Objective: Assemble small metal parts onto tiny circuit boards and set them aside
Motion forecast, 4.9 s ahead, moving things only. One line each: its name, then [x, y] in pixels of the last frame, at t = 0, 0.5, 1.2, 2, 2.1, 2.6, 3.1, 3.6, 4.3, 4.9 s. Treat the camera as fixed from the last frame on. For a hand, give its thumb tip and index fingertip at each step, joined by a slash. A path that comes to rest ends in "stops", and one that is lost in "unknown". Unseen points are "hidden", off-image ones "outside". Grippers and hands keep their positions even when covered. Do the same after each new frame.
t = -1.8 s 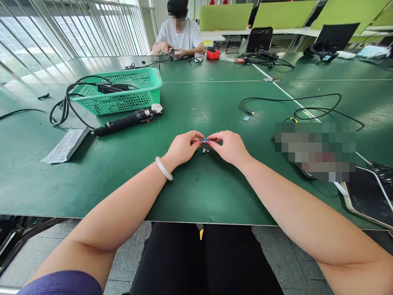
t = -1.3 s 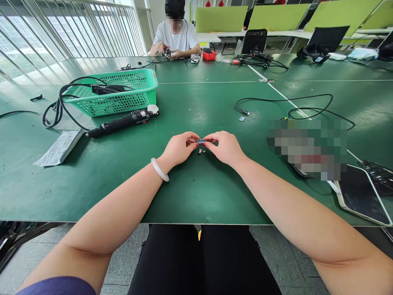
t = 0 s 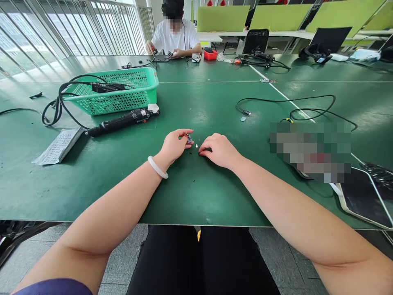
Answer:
tiny blue circuit board: [189, 138] [197, 141] [201, 141] [201, 139] [200, 139] [201, 141] [202, 140] [201, 140] [201, 137] [192, 136]
tiny silver metal piece: [199, 152] [205, 142] [205, 140] hidden hidden hidden hidden hidden hidden hidden
left hand: [187, 137]/[193, 133] [196, 141]/[201, 135] [204, 148]/[206, 133] [204, 143]/[204, 134] [203, 143]/[204, 133] [203, 148]/[206, 134] [203, 146]/[206, 132] [203, 146]/[206, 133] [204, 141]/[207, 135] [192, 139]/[195, 132]
right hand: [201, 153]/[199, 156] [206, 139]/[204, 139] [205, 139]/[204, 140] [204, 139]/[205, 144] [204, 139]/[203, 142] [207, 140]/[204, 144] [206, 139]/[205, 143] [207, 139]/[205, 143] [205, 138]/[203, 142] [199, 144]/[195, 147]

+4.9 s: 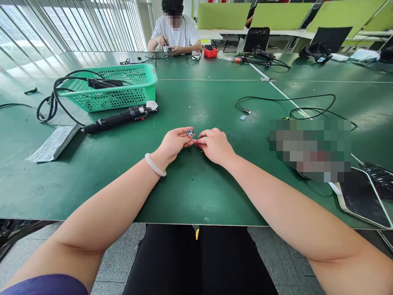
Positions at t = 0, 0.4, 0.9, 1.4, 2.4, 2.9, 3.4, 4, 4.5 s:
tiny blue circuit board: [190, 134] [192, 136] [201, 143] [200, 143] [198, 139] [200, 140] [189, 131] [190, 134] [193, 135]
left hand: [191, 137]/[194, 130] [194, 141]/[197, 132] [202, 145]/[208, 138] [202, 145]/[206, 138] [197, 138]/[197, 136] [202, 141]/[199, 139] [186, 131]/[187, 130] [190, 136]/[188, 132] [193, 135]/[191, 134]
right hand: [198, 142]/[194, 145] [200, 141]/[200, 146] [204, 133]/[200, 140] [204, 133]/[199, 140] [204, 139]/[205, 143] [203, 141]/[210, 145] [200, 149]/[198, 149] [191, 153]/[191, 153] [200, 140]/[200, 144]

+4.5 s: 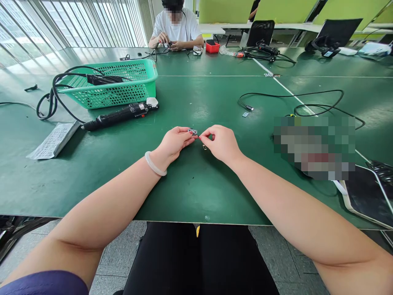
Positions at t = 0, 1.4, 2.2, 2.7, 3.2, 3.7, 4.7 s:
tiny blue circuit board: [193, 132] [198, 134] [197, 136] [199, 138] stops
small silver metal clip: [204, 147] [204, 147] [203, 146] [202, 138] [202, 139] [203, 139] hidden
left hand: [194, 133]/[191, 131] [197, 136]/[196, 132] [198, 140]/[195, 133] [202, 143]/[199, 136] stops
right hand: [201, 137]/[201, 142] [207, 134]/[202, 135] [207, 144]/[208, 148] [207, 135]/[206, 140] [206, 137]/[205, 142] [207, 135]/[205, 141] [205, 138]/[204, 143]

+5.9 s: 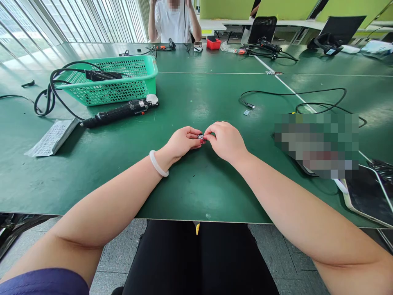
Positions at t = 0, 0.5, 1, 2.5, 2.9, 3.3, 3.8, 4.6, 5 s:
tiny blue circuit board: [201, 137] [201, 136] [201, 135] [200, 132] [201, 133] [199, 131] [152, 138] [111, 159] [111, 161]
left hand: [204, 143]/[201, 135] [205, 140]/[200, 134] [202, 138]/[200, 133] [201, 138]/[199, 132] [201, 139]/[199, 131] [203, 129]/[204, 129] [157, 141]/[160, 139] [114, 163]/[115, 160] [115, 162]/[118, 163]
right hand: [207, 135]/[205, 140] [208, 135]/[205, 133] [205, 138]/[201, 137] [205, 135]/[201, 133] [205, 135]/[201, 133] [200, 136]/[201, 139] [205, 132]/[206, 129] stops

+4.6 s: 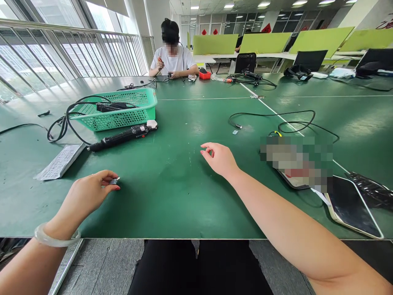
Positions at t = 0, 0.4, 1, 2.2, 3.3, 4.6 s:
tiny blue circuit board: hidden hidden [98, 177] [185, 153] [188, 154] [193, 152]
bunch of small metal parts: hidden hidden [115, 180] [194, 162] stops
left hand: [117, 184]/[118, 181] [119, 183]/[121, 183] [112, 173]/[114, 173] [183, 140]/[191, 146] [186, 148]/[193, 147] [192, 149]/[200, 148]
right hand: [203, 151]/[200, 148] [204, 150]/[201, 148] [204, 152]/[201, 150] [199, 161]/[196, 159] [202, 155]/[201, 158] [207, 150]/[202, 152]

